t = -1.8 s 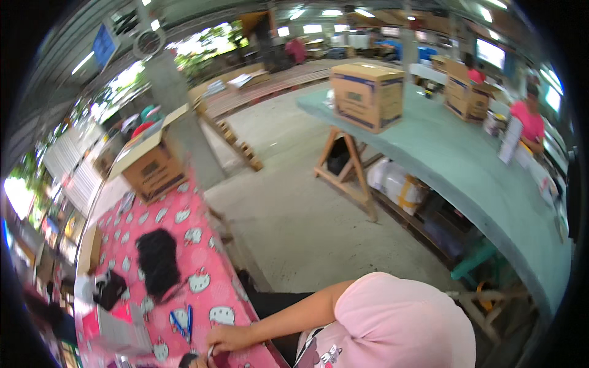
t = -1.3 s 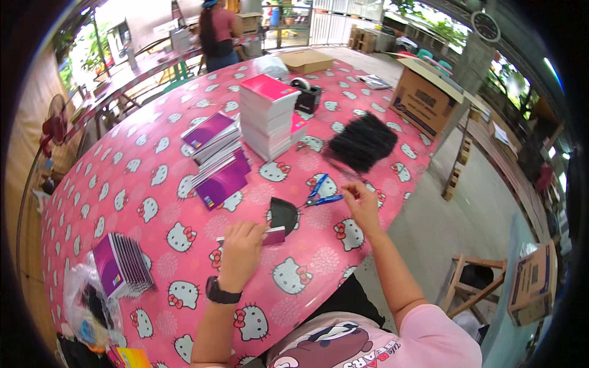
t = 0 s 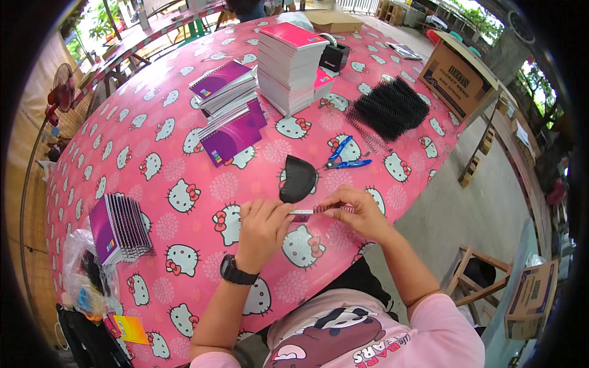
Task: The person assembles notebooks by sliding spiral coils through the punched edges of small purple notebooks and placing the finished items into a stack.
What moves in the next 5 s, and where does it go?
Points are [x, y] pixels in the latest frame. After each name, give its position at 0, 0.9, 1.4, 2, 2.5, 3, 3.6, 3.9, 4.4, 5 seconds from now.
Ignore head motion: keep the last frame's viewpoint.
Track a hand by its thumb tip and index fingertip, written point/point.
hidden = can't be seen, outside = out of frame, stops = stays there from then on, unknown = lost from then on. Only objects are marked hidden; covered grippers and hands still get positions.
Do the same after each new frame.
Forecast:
small purple notebook: [291, 217] [266, 218] [257, 218] [263, 220] [280, 229] [285, 229] [266, 217] [276, 222] stops
black rubber pad: [298, 178] [298, 178] [294, 180] [332, 200] [326, 218] [313, 216] [291, 209] [292, 201] [286, 196] [292, 178]
black spiral coil: [331, 209] [326, 220] [332, 232] [339, 231] [328, 240] [323, 234] [299, 222] [294, 228] [285, 222] [287, 216]
left hand: [290, 217]/[291, 208] [313, 235]/[311, 222] [309, 234]/[305, 219] [308, 237]/[300, 225] [295, 238]/[287, 225] [298, 234]/[288, 202] [260, 213]/[245, 186] [258, 213]/[253, 199] [251, 209]/[251, 192] [246, 205]/[247, 191]
right hand: [329, 213]/[323, 205] [324, 227]/[309, 201] [298, 200]/[286, 169] [341, 206]/[322, 193] [339, 224]/[317, 215] [319, 220]/[304, 212] [301, 205]/[290, 198] [293, 204]/[288, 195] [285, 203]/[280, 194] [291, 184]/[286, 178]

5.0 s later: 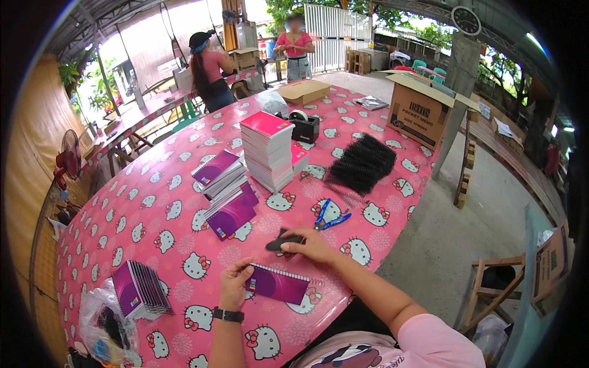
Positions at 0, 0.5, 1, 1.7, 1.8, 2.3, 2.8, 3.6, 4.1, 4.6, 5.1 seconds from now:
small purple notebook: [277, 284] [282, 287] [282, 292] [282, 294] [282, 295] [278, 295] [280, 300] [295, 298] [297, 300] [100, 310] [98, 310]
black spiral coil: [286, 274] [277, 267] [272, 265] [274, 267] [274, 267] hidden hidden hidden [282, 287] [110, 269] [98, 285]
left hand: [250, 269]/[250, 258] [266, 268]/[263, 259] [262, 267]/[262, 261] [267, 270]/[267, 264] [266, 270]/[267, 264] [269, 273]/[268, 267] [264, 272]/[257, 266] [285, 280]/[278, 271] [261, 297]/[256, 289] [101, 330]/[98, 322] [88, 296]/[85, 286]
right hand: [284, 247]/[282, 243] [274, 274]/[273, 262] [273, 271]/[268, 258] [277, 272]/[274, 260] [276, 272]/[274, 261] [271, 275]/[276, 266] [268, 270]/[266, 265] [286, 278]/[285, 272] [292, 275]/[286, 259] [349, 232]/[348, 228] [349, 232]/[346, 229]

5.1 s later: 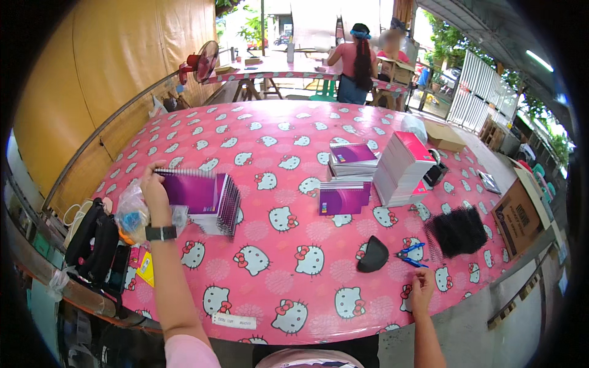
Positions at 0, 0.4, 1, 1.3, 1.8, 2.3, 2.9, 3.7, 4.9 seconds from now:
small purple notebook: [189, 191] [214, 197] [226, 193] stops
small purple notebook: [341, 201] [341, 201] [341, 201] [341, 201] [341, 201] [341, 201] [344, 198] [357, 252] [363, 266]
black rubber pad: [373, 255] [373, 255] [373, 255] [373, 255] [373, 255] [390, 226] [388, 232] [393, 232] [393, 232]
black spiral coil: [186, 172] hidden hidden hidden hidden hidden [225, 195] stops
left hand: [165, 173]/[168, 164] [234, 177]/[227, 166] [235, 189]/[219, 161] [226, 193]/[203, 159] [230, 201]/[210, 167] [250, 186]/[235, 154] [342, 191]/[344, 180] [354, 250]/[364, 240] [365, 267]/[371, 260]
right hand: [417, 278]/[417, 274] [415, 281]/[413, 274] [414, 283]/[413, 276] [414, 281]/[413, 275] [383, 276]/[390, 257] [376, 233]/[391, 218] [388, 230]/[393, 223] [360, 261]/[371, 243] [398, 276]/[399, 268]

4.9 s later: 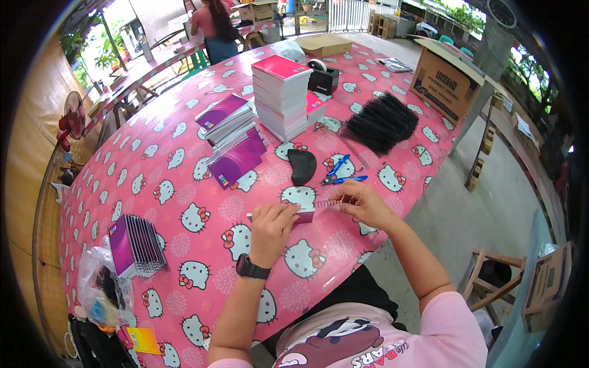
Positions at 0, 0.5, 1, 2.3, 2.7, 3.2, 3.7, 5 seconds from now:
small purple notebook: [293, 217] [294, 217] [277, 218] [287, 226] [281, 218] [291, 219] [293, 217] [282, 218]
black rubber pad: [302, 166] [302, 166] [307, 165] [318, 213] [315, 213] [306, 205] [298, 194] [308, 176]
black spiral coil: [333, 202] [331, 213] [335, 219] [316, 234] [323, 229] [315, 220] [300, 212] [277, 210]
left hand: [297, 217]/[297, 206] [300, 218]/[299, 210] [314, 225]/[310, 215] [306, 233]/[288, 223] [290, 221]/[264, 191] [291, 219]/[274, 209] [294, 218]/[278, 206] [293, 211]/[282, 208]
right hand: [338, 206]/[333, 197] [331, 216]/[325, 210] [304, 177]/[302, 153] [319, 220]/[312, 213] [323, 213]/[308, 209] [309, 198]/[306, 200] [297, 198]/[299, 180] [281, 213]/[285, 200]

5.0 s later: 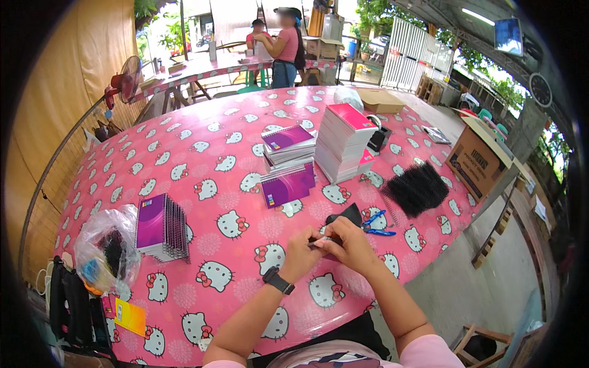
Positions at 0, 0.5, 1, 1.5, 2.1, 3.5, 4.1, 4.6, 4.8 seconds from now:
small purple notebook: [324, 248] [299, 238] [141, 217] [161, 214] [151, 218] stops
small purple notebook: [285, 188] [285, 188] [285, 188] [285, 188] [285, 188] [311, 232] [322, 252] [328, 255] [329, 256]
black spiral coil: [319, 240] [301, 221] [152, 198] [174, 211] [165, 217] stops
black spiral coil: [387, 208] [387, 208] [387, 208] [387, 208] [387, 208] [387, 208] [388, 187] [365, 254] [365, 254]
left hand: [327, 246]/[319, 240] [276, 223]/[264, 213] [126, 221]/[113, 221] [172, 212]/[142, 195] [171, 221]/[141, 199] [304, 228]/[302, 221] [318, 253]/[319, 245] [324, 253]/[324, 246] [325, 253]/[324, 246]
right hand: [321, 244]/[328, 234] [328, 235]/[336, 203] [361, 244]/[362, 228] [354, 253]/[352, 243] [354, 255]/[352, 247] [367, 225]/[365, 220] [389, 196]/[387, 184] [359, 259]/[358, 249] [360, 260]/[360, 251]

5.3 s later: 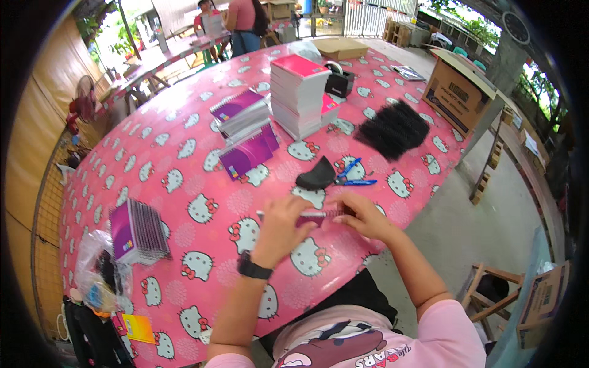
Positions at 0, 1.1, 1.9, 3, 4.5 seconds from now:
black rubber pad: [317, 175] [336, 201] [329, 205] [311, 207] [320, 177]
black spiral coil: [337, 212] [341, 231] [337, 234] [323, 224] [306, 204]
left hand: [312, 224]/[311, 210] [322, 231]/[315, 218] [314, 232]/[306, 204] [290, 218]/[280, 210] [264, 201]/[271, 195]
right hand: [337, 215]/[330, 204] [343, 205]/[331, 197] [335, 212]/[323, 204] [316, 206]/[310, 201] [419, 216]/[419, 212]

